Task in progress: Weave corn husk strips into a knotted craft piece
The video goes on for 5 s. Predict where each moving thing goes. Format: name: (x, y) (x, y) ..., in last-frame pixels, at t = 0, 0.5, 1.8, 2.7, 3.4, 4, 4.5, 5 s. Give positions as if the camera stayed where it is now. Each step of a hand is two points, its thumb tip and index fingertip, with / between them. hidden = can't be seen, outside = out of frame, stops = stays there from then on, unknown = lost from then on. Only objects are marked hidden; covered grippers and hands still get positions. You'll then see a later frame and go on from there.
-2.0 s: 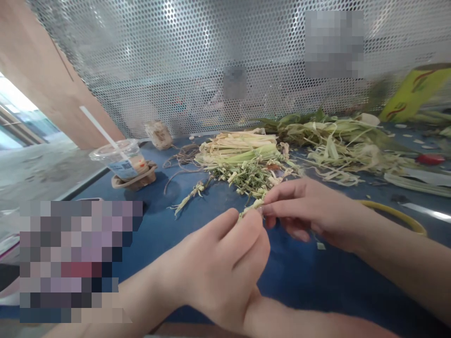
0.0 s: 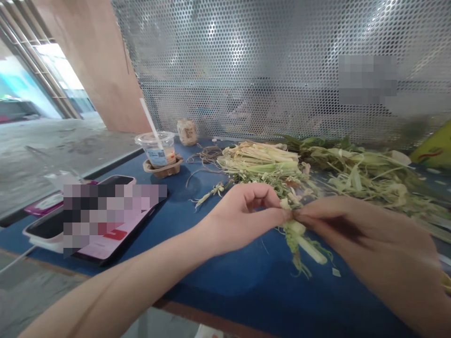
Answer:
knotted corn husk craft piece: (294, 231) (294, 238) (304, 225) (283, 216) (289, 222) (285, 226) (292, 229) (315, 308)
left hand: (294, 215)/(281, 218) (288, 222)/(283, 225) (306, 229)/(296, 175) (274, 201)/(277, 196) (278, 216)/(272, 225) (281, 216)/(278, 221) (283, 249)/(282, 253) (290, 295)/(314, 336)
right hand: (310, 219)/(303, 224) (322, 239)/(299, 239) (309, 215)/(302, 216) (292, 205)/(282, 203) (285, 202)/(280, 209) (285, 217)/(288, 219) (293, 237)/(295, 235) (310, 283)/(306, 280)

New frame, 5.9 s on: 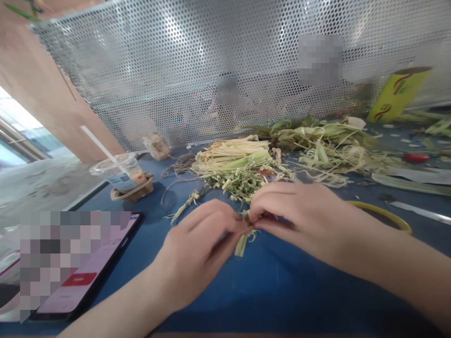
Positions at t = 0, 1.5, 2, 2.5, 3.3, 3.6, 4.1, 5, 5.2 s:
knotted corn husk craft piece: (245, 231) (235, 245) (237, 251) (238, 256) (240, 210) (241, 212) (240, 206) (242, 215) (241, 212)
left hand: (239, 229)/(243, 236) (233, 238)/(221, 183) unknown
right hand: (257, 220)/(257, 230) (259, 223)/(252, 228) (260, 222)/(250, 232) (258, 222)/(250, 234) (252, 218)/(252, 229) (247, 213)/(248, 221) (245, 212)/(246, 215) (251, 214)/(254, 213) (248, 213)/(250, 213)

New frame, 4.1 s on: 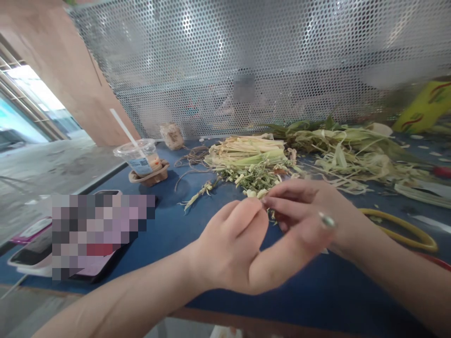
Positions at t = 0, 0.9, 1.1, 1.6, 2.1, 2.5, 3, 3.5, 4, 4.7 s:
knotted corn husk craft piece: (261, 197) (262, 206) (262, 203) (251, 189) (247, 190) (254, 185) (249, 176) (244, 185) (247, 190) (249, 196)
right hand: (266, 204)/(266, 207) (272, 206)/(274, 206) (269, 204)/(270, 205) (267, 200)/(262, 183) (258, 204)/(247, 190) (249, 199)/(250, 191) (246, 189)/(256, 187) (248, 179)/(248, 177) (252, 185)/(253, 187) (257, 193)/(250, 187)

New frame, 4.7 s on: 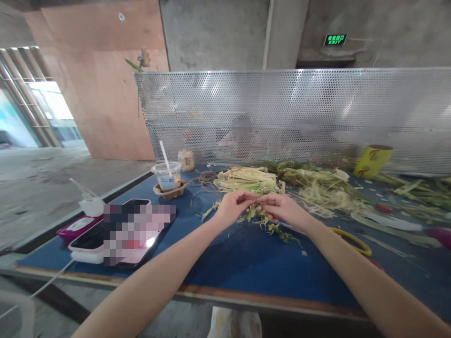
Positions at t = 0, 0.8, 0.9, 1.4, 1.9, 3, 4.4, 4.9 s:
left hand: (254, 202)/(257, 198) (258, 202)/(256, 199) (257, 202)/(257, 199) (256, 199)/(253, 195) (261, 208)/(259, 192) (255, 205)/(239, 176) (253, 205)/(256, 201) (258, 210)/(258, 205)
right hand: (261, 207)/(255, 204) (259, 210)/(261, 212) (258, 210)/(258, 210) (261, 202)/(261, 211) (261, 203)/(258, 209) (263, 201)/(262, 203) stops

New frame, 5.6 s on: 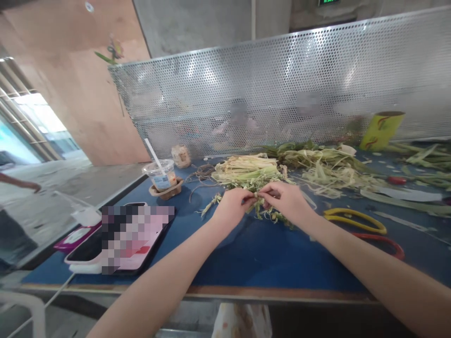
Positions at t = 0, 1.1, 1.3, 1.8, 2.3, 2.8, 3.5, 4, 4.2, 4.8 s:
left hand: (256, 200)/(256, 200) (255, 204)/(256, 206) (256, 203)/(256, 205) (256, 199)/(254, 201) (257, 205)/(254, 207) (260, 207)/(258, 209) (256, 195)/(255, 197) stops
right hand: (261, 194)/(261, 198) (262, 189)/(267, 197) (263, 189)/(266, 196) (260, 196)/(262, 195) (262, 197)/(264, 205) (264, 195)/(268, 208) (264, 193)/(266, 196) (263, 195)/(260, 197) (262, 197)/(257, 202) (262, 193)/(258, 195)

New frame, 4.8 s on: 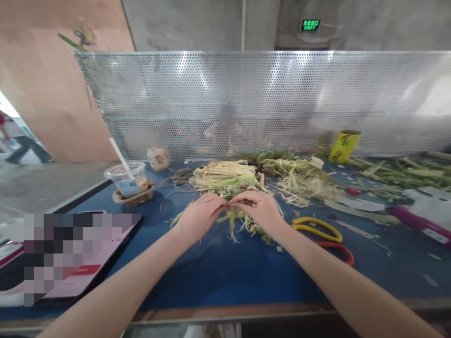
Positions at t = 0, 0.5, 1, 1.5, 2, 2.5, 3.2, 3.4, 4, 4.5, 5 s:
knotted corn husk craft piece: (232, 215) (235, 228) (232, 224) (233, 234) (233, 240) (237, 238) (243, 233) (244, 241) (248, 241) (242, 240) (238, 240)
left hand: (225, 207)/(225, 208) (228, 214)/(231, 216) (228, 215)/(230, 218) (237, 223)/(240, 223) (235, 233)/(235, 233) (233, 241)/(236, 235) (233, 223)/(230, 228) (236, 232)/(236, 236) (232, 226)/(237, 232) (227, 228)/(234, 235) (231, 222)/(232, 227)
right hand: (234, 205)/(230, 206) (234, 213)/(234, 194) (237, 217)/(235, 195) (240, 223)/(229, 197) (243, 226)/(228, 194) (242, 225)/(228, 195) (239, 222)/(231, 204) (243, 229)/(230, 206) (242, 228)/(230, 207) (241, 226)/(230, 215) (238, 223)/(235, 213)

